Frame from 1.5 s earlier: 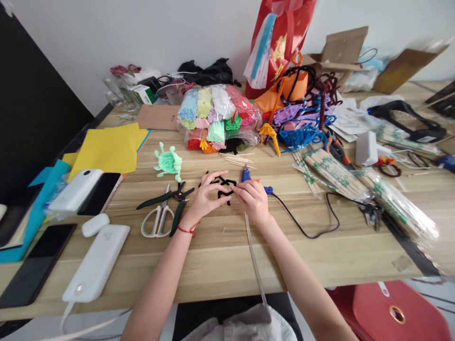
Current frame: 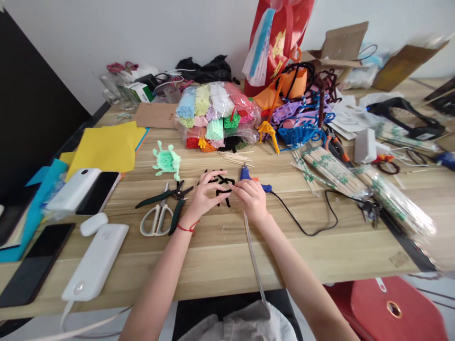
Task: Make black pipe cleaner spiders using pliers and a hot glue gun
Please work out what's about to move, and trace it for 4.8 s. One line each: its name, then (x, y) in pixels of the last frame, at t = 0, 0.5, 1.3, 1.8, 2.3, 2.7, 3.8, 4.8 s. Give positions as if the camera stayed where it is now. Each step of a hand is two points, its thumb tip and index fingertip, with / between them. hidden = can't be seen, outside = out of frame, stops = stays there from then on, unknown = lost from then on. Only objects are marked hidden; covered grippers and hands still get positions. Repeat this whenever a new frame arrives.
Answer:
blue hot glue gun: (247, 175) (247, 175) (247, 175) (246, 180) (257, 171) (243, 184) stops
black pipe cleaner spider: (223, 191) (224, 190) (221, 187) (216, 181) (212, 179) stops
left hand: (229, 194)/(226, 195) (232, 197)/(228, 191) (227, 192)/(227, 192) (217, 183)/(218, 182) (214, 180)/(212, 180) stops
right hand: (234, 191)/(228, 188) (234, 191)/(229, 187) (233, 189)/(229, 189) (251, 190)/(249, 172) (251, 176)/(258, 163) (242, 182)/(237, 174) stops

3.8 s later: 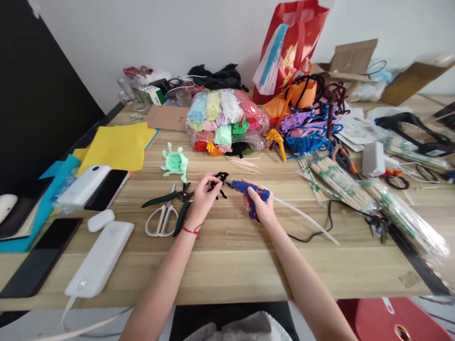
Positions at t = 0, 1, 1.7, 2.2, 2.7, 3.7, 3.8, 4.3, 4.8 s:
blue hot glue gun: (250, 191) (251, 190) (251, 191) (251, 191) (248, 192) (259, 186) stops
short black pipe cleaner piece: hidden hidden hidden hidden (227, 182) (227, 182) (228, 183) (227, 205) (240, 189)
right hand: (248, 189)/(243, 179) (248, 189)/(243, 180) (248, 189)/(243, 180) (247, 189)/(243, 180) (243, 193)/(240, 184) (235, 201)/(225, 191) (234, 199)/(226, 193) (225, 207)/(226, 202) (242, 193)/(239, 191)

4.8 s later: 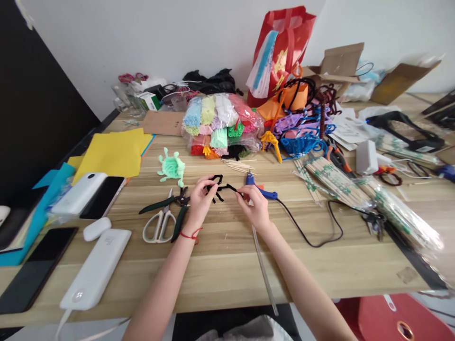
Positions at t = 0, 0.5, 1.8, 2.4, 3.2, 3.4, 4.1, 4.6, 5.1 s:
black pipe cleaner spider: (216, 186) (218, 187) (220, 187) (221, 188) (224, 189) (228, 192) stops
right hand: (239, 196)/(237, 194) (237, 199)/(232, 191) (236, 199)/(229, 190) (236, 199)/(229, 190) (238, 196)/(235, 185) (247, 186)/(240, 187) (238, 193)/(242, 191) stops

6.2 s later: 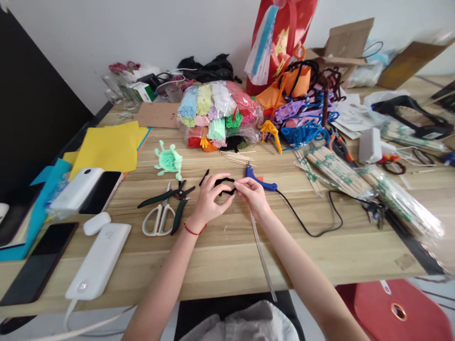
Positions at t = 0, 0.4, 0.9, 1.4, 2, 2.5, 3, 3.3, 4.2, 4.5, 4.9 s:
left hand: (232, 196)/(232, 194) (231, 195)/(231, 193) (230, 194)/(231, 191) (230, 194)/(231, 192) (232, 194)/(231, 190) (231, 192)/(231, 189) (224, 187)/(228, 183) stops
right hand: (236, 185)/(238, 185) (238, 182)/(238, 181) (236, 186)/(238, 182) (236, 186)/(238, 182) (236, 185)/(239, 181) (234, 187)/(236, 178) (230, 189)/(231, 186) (233, 190)/(233, 191) (231, 188)/(233, 191) (231, 188)/(231, 191) (236, 182)/(237, 186)

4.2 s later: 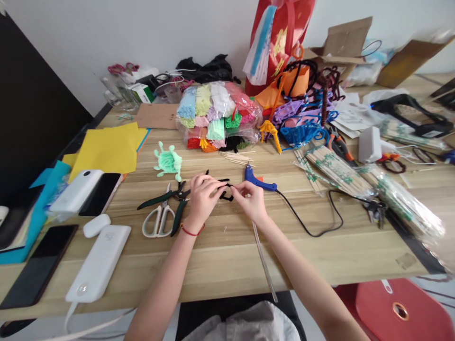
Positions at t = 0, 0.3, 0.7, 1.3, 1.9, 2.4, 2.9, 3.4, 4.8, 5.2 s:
blue hot glue gun: (255, 179) (255, 179) (255, 179) (255, 179) (255, 179) (255, 179) (250, 179) (253, 166) (242, 182) (242, 182)
black pipe cleaner spider: (226, 191) (226, 192) (228, 187) (228, 183) (226, 183) (225, 183) (219, 181) (214, 180) stops
left hand: (225, 188)/(226, 186) (225, 188)/(225, 187) (227, 189)/(227, 186) (232, 194)/(232, 191) (229, 193)/(230, 192) (229, 193)/(230, 192) (222, 186)/(222, 185) (216, 181)/(215, 181) stops
right hand: (231, 189)/(232, 192) (230, 188)/(231, 192) (235, 183)/(236, 186) (237, 182)/(240, 183) (235, 184)/(238, 182) (235, 184)/(237, 181) (255, 190)/(252, 173) (252, 178)/(267, 156) (246, 179)/(245, 178) (245, 179)/(247, 182)

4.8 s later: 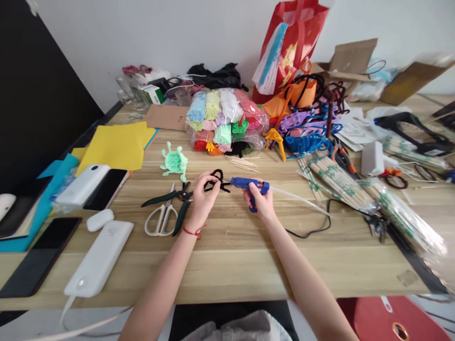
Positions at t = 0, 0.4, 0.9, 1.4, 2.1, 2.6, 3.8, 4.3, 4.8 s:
short black pipe cleaner piece: hidden hidden hidden hidden (221, 187) (222, 187) (241, 176) (247, 182) (241, 185)
left hand: (218, 183)/(218, 183) (219, 183)/(218, 183) (218, 183)/(218, 183) (218, 183)/(217, 182) (211, 178)/(209, 177) (214, 180)/(212, 179) (217, 181)/(215, 180) (224, 186)/(223, 184) (223, 186)/(222, 184)
right hand: (251, 184)/(250, 183) (251, 184)/(251, 187) (249, 184)/(251, 188) (248, 185)/(251, 184) (260, 196)/(251, 178) (233, 199)/(224, 193) (246, 183)/(243, 187) (247, 186)/(252, 191) (240, 189)/(240, 180)

